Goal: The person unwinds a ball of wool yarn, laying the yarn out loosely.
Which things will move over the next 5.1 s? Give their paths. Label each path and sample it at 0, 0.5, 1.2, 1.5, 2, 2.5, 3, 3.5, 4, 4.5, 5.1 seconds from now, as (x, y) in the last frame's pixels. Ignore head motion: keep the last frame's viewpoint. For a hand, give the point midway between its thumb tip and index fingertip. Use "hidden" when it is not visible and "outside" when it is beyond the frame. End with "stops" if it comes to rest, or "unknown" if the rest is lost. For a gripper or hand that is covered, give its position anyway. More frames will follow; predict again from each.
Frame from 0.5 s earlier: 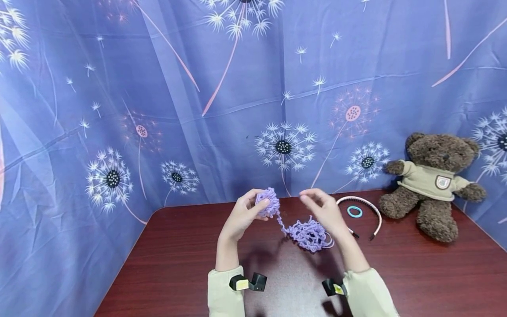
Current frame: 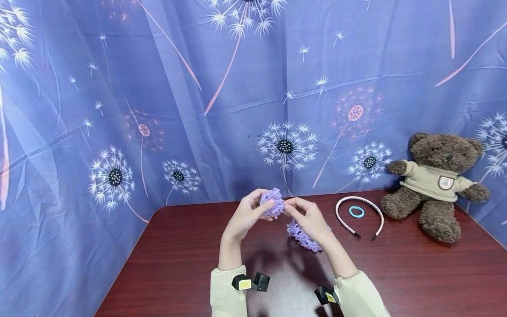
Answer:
purple yarn ball: (272, 203) (276, 210) (269, 212) (270, 217) (269, 206) (251, 196) (251, 196) (266, 198) stops
left hand: (277, 199) (280, 205) (276, 209) (280, 213) (276, 206) (257, 196) (256, 195) (272, 197) (278, 198) (277, 197) (274, 199)
right hand: (287, 207) (305, 196) (321, 189) (324, 188) (338, 184) (346, 183) (345, 185) (313, 191) (286, 205) (291, 206) (309, 195)

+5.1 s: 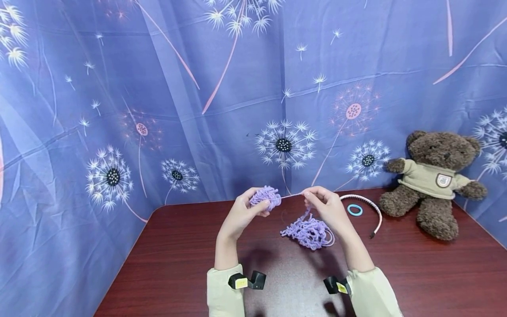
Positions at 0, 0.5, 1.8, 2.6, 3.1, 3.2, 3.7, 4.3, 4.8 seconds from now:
purple yarn ball: (266, 198) (271, 204) (247, 194) (258, 194) (268, 197) (270, 197) (276, 200) (268, 198) (258, 192)
left hand: (272, 198) (275, 204) (251, 194) (262, 194) (272, 196) (274, 196) (281, 198) (272, 197) (260, 193)
right hand: (307, 193) (322, 186) (348, 182) (330, 187) (314, 190) (310, 191) (288, 202) (304, 194) (315, 189)

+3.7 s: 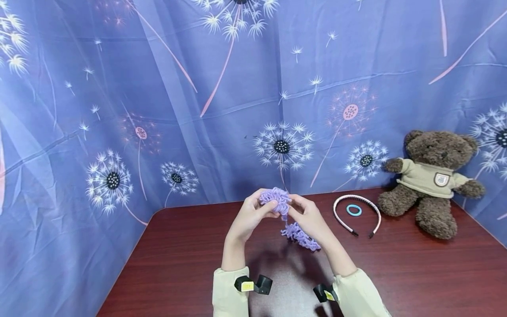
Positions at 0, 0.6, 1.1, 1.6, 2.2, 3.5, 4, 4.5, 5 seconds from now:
purple yarn ball: (275, 201) (267, 199) (257, 193) (251, 195) (247, 196) (235, 189) (228, 192) (227, 192) (238, 191)
left hand: (280, 199) (271, 198) (259, 195) (253, 196) (248, 195) (236, 192) (229, 195) (229, 196) (239, 194)
right hand: (286, 203) (303, 195) (313, 190) (329, 185) (339, 184) (350, 183) (355, 182) (362, 182) (351, 183)

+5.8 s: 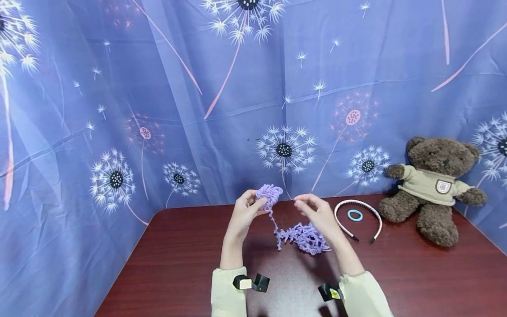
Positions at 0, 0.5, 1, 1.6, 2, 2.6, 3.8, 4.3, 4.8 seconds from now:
purple yarn ball: (269, 195) (275, 196) (265, 194) (281, 201) (280, 200) (269, 200) (240, 198) (247, 199) (259, 200)
left hand: (268, 198) (274, 198) (265, 196) (286, 202) (288, 203) (271, 200) (241, 193) (248, 193) (261, 194)
right hand: (298, 201) (278, 213) (283, 214) (293, 203) (293, 202) (307, 195) (347, 186) (338, 189) (288, 206)

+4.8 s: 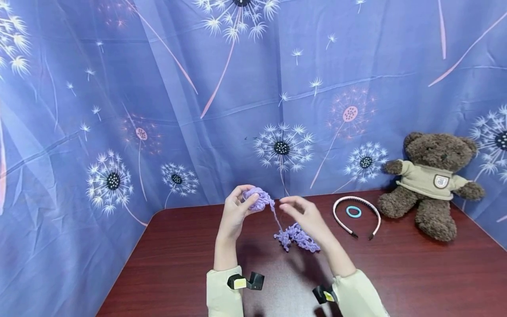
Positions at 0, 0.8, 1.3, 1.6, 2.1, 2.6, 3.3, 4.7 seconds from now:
purple yarn ball: (257, 199) (249, 198) (244, 198) (244, 199) (249, 203) (250, 203) (240, 200) (224, 198)
left hand: (259, 193) (252, 192) (247, 192) (247, 192) (253, 198) (253, 199) (241, 195) (225, 195)
right hand: (286, 204) (289, 206) (302, 199) (305, 196) (317, 189) (327, 186) (339, 182) (359, 181)

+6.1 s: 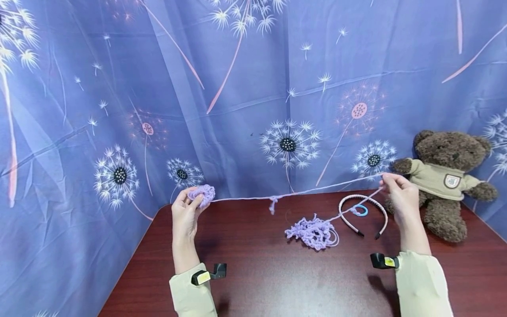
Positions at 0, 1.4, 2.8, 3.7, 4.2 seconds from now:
purple yarn ball: (202, 195) (216, 193) (196, 195) (212, 193) (247, 193)
left hand: (203, 192) (216, 189) (196, 193) (212, 190) (246, 190)
right hand: (385, 174) (279, 219) (385, 180) (364, 179) (320, 185)

